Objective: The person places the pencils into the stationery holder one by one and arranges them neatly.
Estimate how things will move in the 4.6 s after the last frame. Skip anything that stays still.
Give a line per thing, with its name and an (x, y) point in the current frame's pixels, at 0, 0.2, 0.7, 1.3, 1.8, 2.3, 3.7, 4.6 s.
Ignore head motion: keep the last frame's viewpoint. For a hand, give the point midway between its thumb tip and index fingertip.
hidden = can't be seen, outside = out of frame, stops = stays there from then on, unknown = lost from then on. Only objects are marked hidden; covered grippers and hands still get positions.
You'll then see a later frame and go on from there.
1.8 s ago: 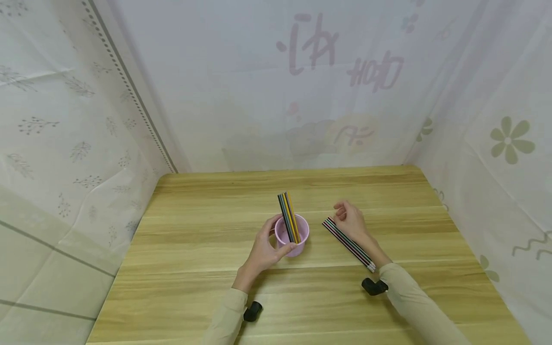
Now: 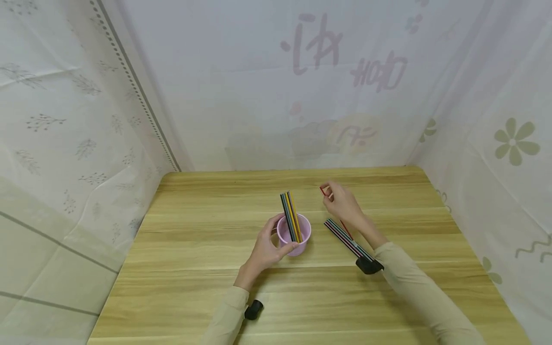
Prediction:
red striped pencil: (339, 218) (332, 211) (316, 197) (294, 197) (289, 211) (289, 221) (282, 216) (282, 216)
right hand: (318, 193) (315, 186) (306, 170) (286, 171) (277, 188) (276, 201) (324, 200) (333, 221)

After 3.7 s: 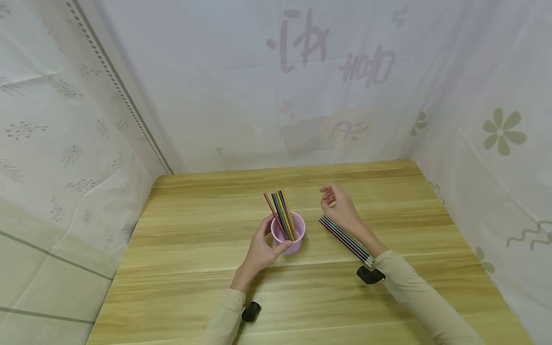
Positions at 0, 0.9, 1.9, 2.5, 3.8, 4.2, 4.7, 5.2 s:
black striped pencil: (348, 240) (349, 239) (345, 229) (333, 212) (294, 183) (286, 192) (283, 205) (285, 213)
right hand: (317, 197) (327, 218) (322, 211) (313, 189) (289, 158) (279, 167) (273, 180) (273, 193)

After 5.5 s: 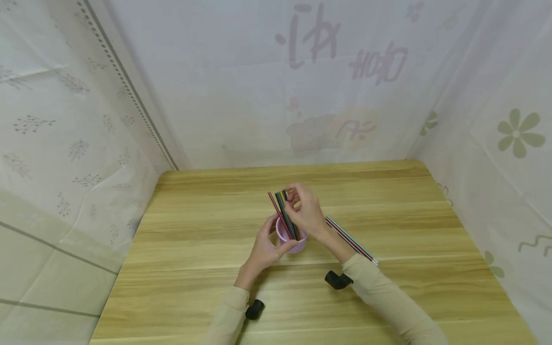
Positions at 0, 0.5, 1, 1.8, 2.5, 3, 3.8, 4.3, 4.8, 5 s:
teal striped pencil: (353, 240) (353, 240) (353, 240) (353, 240) (353, 240) (354, 239) (347, 226) (334, 211) (315, 195) (308, 192)
right hand: (280, 198) (290, 200) (311, 192) (327, 206) (330, 220) (332, 221) (323, 205) (316, 185) (307, 169) (301, 166)

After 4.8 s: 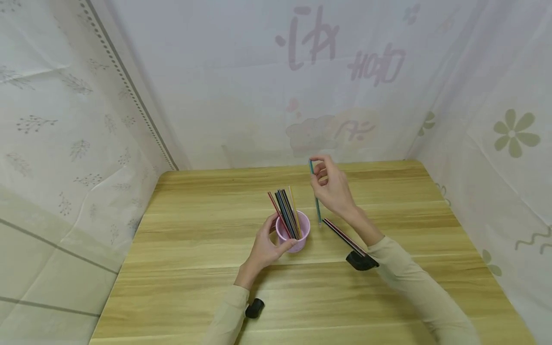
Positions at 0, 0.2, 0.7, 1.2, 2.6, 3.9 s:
teal striped pencil: (315, 194) (308, 191) (297, 200) (294, 210) (290, 212) (290, 212)
right hand: (307, 169) (301, 165) (288, 174) (284, 188) (293, 195) (327, 220)

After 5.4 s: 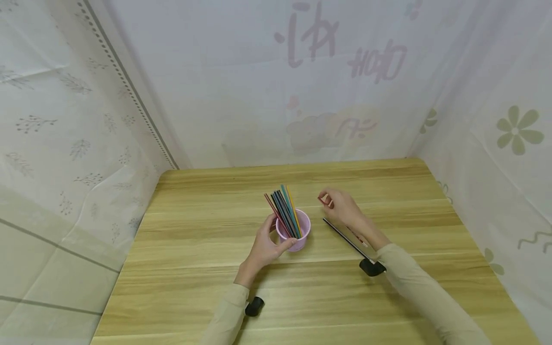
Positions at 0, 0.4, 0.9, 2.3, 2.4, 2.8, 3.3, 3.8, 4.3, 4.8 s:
red striped pencil: (342, 222) (333, 213) (317, 201) (290, 199) (290, 202) (290, 208) stops
right hand: (317, 204) (309, 191) (296, 177) (277, 174) (277, 177) (276, 187) (277, 190) (289, 190) (307, 191) (321, 202)

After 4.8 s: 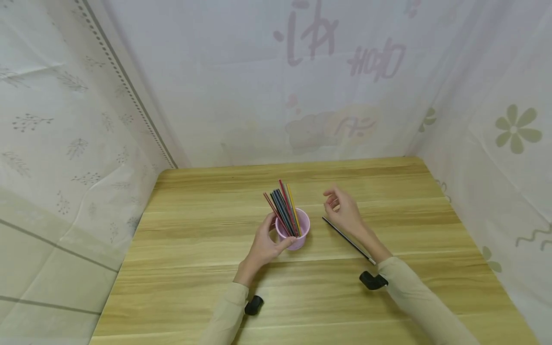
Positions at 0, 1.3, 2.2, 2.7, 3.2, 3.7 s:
black striped pencil: (348, 241) (349, 239) (339, 217) (326, 202) (310, 189) (299, 188)
right hand: (320, 202) (326, 224) (322, 193) (311, 177) (301, 165) (292, 166)

